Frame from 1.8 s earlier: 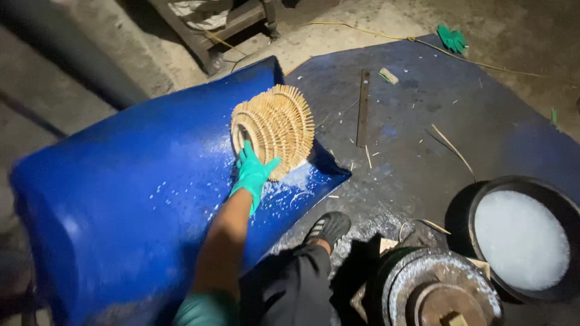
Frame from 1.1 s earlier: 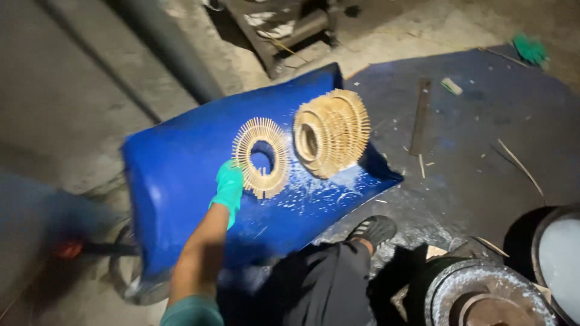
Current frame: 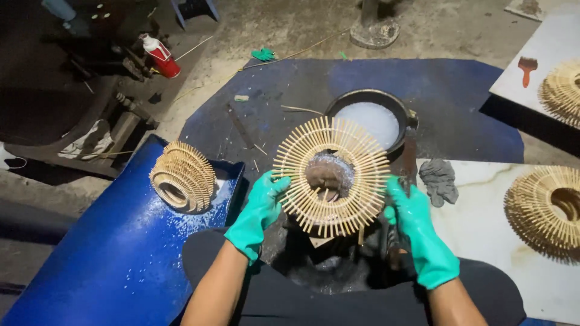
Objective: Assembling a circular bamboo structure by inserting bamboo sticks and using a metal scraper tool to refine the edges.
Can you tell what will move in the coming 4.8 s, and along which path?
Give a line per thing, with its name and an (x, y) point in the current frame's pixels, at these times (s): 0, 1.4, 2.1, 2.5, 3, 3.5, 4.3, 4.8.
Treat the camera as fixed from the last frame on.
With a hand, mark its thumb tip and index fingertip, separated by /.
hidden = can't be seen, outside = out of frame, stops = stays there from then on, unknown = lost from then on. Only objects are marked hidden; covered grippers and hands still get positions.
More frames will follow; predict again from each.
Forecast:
spoked bamboo ring: (331, 177) (321, 142) (329, 142) (331, 143) (325, 142) (320, 143) (271, 141) (297, 158)
long metal scraper blade: (391, 240) (368, 227) (386, 251) (374, 244) (367, 232) (369, 236) (368, 254) (347, 254)
left hand: (286, 179)/(288, 171) (289, 168)/(286, 156) (289, 166)/(286, 155) (291, 165)/(288, 154) (294, 171)/(291, 156) (284, 170)/(281, 159) (241, 166)/(236, 161) (262, 169)/(263, 161)
right hand: (388, 186)/(386, 189) (359, 204)/(354, 191) (359, 213)/(351, 199) (357, 211)/(350, 197) (356, 206)/(349, 190) (355, 210)/(347, 198) (364, 250)/(363, 243) (338, 204)/(341, 193)

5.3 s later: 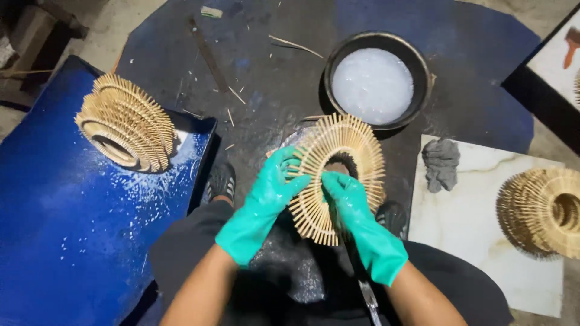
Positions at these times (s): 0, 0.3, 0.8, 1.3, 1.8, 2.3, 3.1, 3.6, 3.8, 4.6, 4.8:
spoked bamboo ring: (337, 177) (350, 171) (348, 173) (347, 172) (337, 137) (345, 153) (376, 158) (370, 149) (371, 152) (361, 147) (367, 155)
long metal scraper blade: (360, 274) (360, 274) (360, 274) (360, 274) (382, 274) (412, 325) (416, 314) (423, 314) outside (413, 305) outside
left hand: (307, 178)/(301, 155) (304, 171)/(298, 157) (306, 169)/(302, 154) (308, 171)/(304, 156) (297, 177)/(291, 154) (302, 198)/(295, 174) (329, 210)/(324, 185) (316, 192)/(310, 171) (318, 193)/(314, 171) (309, 186)/(302, 167) (313, 191)/(308, 170)
right hand: (324, 178)/(320, 180) (328, 175)/(324, 175) (333, 170)/(328, 169) (334, 165)/(325, 177) (368, 273)/(385, 242) (409, 273)/(394, 243) (415, 281)/(386, 255) (410, 282)/(392, 242) (405, 281)/(389, 243) (401, 279)/(385, 243) (401, 280)/(383, 246)

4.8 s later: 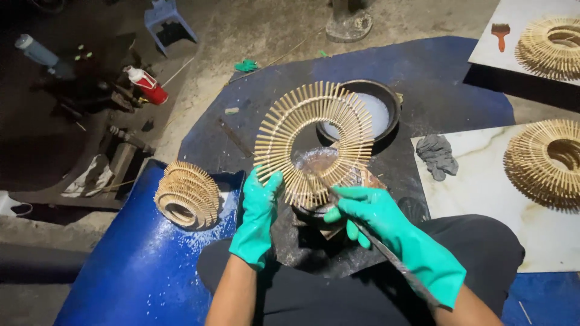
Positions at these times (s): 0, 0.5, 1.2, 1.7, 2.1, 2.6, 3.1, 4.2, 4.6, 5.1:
spoked bamboo ring: (314, 145) (307, 142) (310, 151) (306, 151) (259, 144) (287, 162) (302, 172) (303, 168) (304, 174) (304, 174)
long metal scraper blade: (377, 243) (359, 224) (359, 229) (374, 240) (395, 194) (362, 187) stops
left hand: (279, 174)/(274, 163) (278, 176)/(271, 165) (280, 182)/(273, 171) (273, 179)/(267, 170) (239, 180)/(228, 174) (262, 192)/(260, 176) (283, 211)/(276, 188) (279, 184)/(263, 176) (317, 188)/(300, 168) (315, 191)/(303, 167)
right hand: (342, 205)/(332, 193) (339, 195)/(330, 184) (335, 199)/(325, 192) (340, 207)/(330, 198) (380, 166)/(378, 167) (360, 190)/(365, 185) (350, 153)/(352, 165) (331, 160)/(339, 166) (329, 166)/(343, 172) (331, 170)/(347, 176)

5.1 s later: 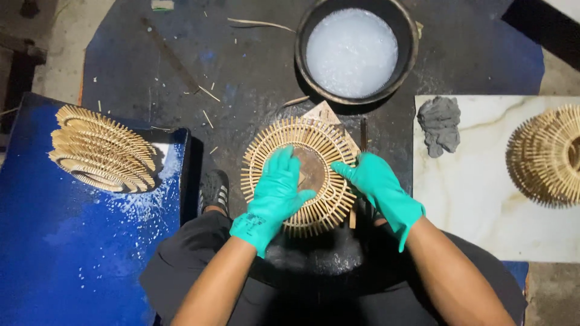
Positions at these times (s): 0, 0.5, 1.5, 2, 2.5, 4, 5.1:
spoked bamboo ring: (300, 176) (300, 178) (303, 174) (301, 177) (298, 182) (301, 169) (314, 181)
left hand: (312, 197)/(298, 160) (315, 198)/(300, 149) (282, 180)/(272, 162) (278, 186)/(267, 166) (274, 196)/(270, 175) (263, 161)/(267, 150) (298, 234)/(314, 211)
right hand: (335, 169)/(352, 169) (334, 167)/(356, 166) (299, 146)/(313, 152) (299, 148)/(318, 149) (299, 144)/(311, 142) (352, 111)/(360, 135) (394, 136)/(402, 139)

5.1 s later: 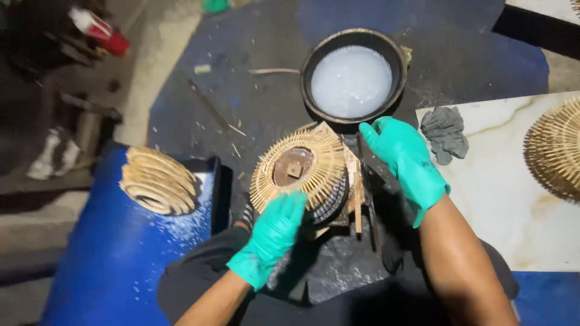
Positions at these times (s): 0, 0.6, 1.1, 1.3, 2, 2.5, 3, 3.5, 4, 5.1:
spoked bamboo ring: (297, 170) (284, 171) (291, 176) (288, 176) (292, 179) (293, 186) (291, 185) (292, 175) (294, 190) (290, 191)
left hand: (291, 220)/(302, 198) (233, 185)/(236, 173) (247, 192)/(249, 183) (259, 192)/(239, 174) (301, 206)/(301, 153) (301, 199)/(309, 167) (297, 208)/(311, 171) (303, 205)/(314, 162) (301, 208)/(289, 168) (288, 212)/(288, 169)
right hand: (361, 128)/(375, 132) (337, 158)/(335, 164) (332, 160)/(338, 169) (331, 161)/(340, 171) (334, 168)/(343, 179) (337, 179)/(357, 186) (330, 192)/(344, 199) (327, 188)/(329, 195) (329, 172)/(350, 169) (326, 189)/(340, 191)

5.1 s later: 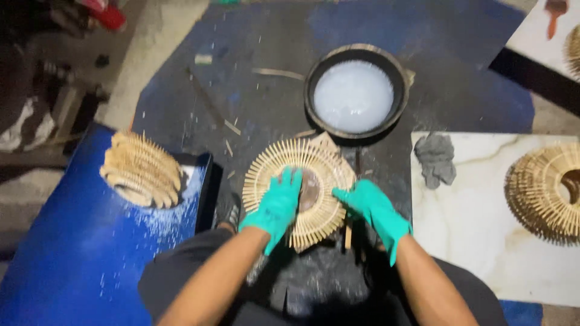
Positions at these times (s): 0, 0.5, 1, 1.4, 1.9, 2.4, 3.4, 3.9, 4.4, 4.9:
spoked bamboo ring: (296, 191) (297, 189) (281, 179) (289, 179) (297, 181) (301, 178) (295, 181) (299, 181) stops
long metal scraper blade: (360, 206) (360, 206) (360, 206) (360, 206) (360, 206) (360, 206) (350, 179) (419, 178) (380, 258) (374, 256)
round brown wooden disc: (296, 188) (296, 188) (303, 184) (290, 179) (296, 182) (300, 179) (294, 178) (298, 178) stops
flat light wooden stick: (348, 234) (348, 234) (348, 234) (348, 234) (348, 234) (348, 234) (369, 236) (261, 229) (287, 230) (286, 227)
left hand: (292, 212)/(298, 168) (299, 198)/(300, 180) (278, 173)/(283, 159) (212, 161)/(245, 162) (260, 165)/(264, 165) (301, 189)/(281, 156) (315, 171)/(318, 166) (286, 162)/(283, 159) (306, 197)/(297, 156) (303, 202)/(302, 160)
right hand: (335, 193)/(347, 197) (340, 186)/(349, 197) (360, 152)/(353, 154) (344, 160)/(333, 171) (344, 177)/(342, 188) (357, 187)/(374, 198) (344, 203)/(344, 201) (398, 198)/(401, 177) (372, 226)/(373, 211) (367, 227)/(363, 217)

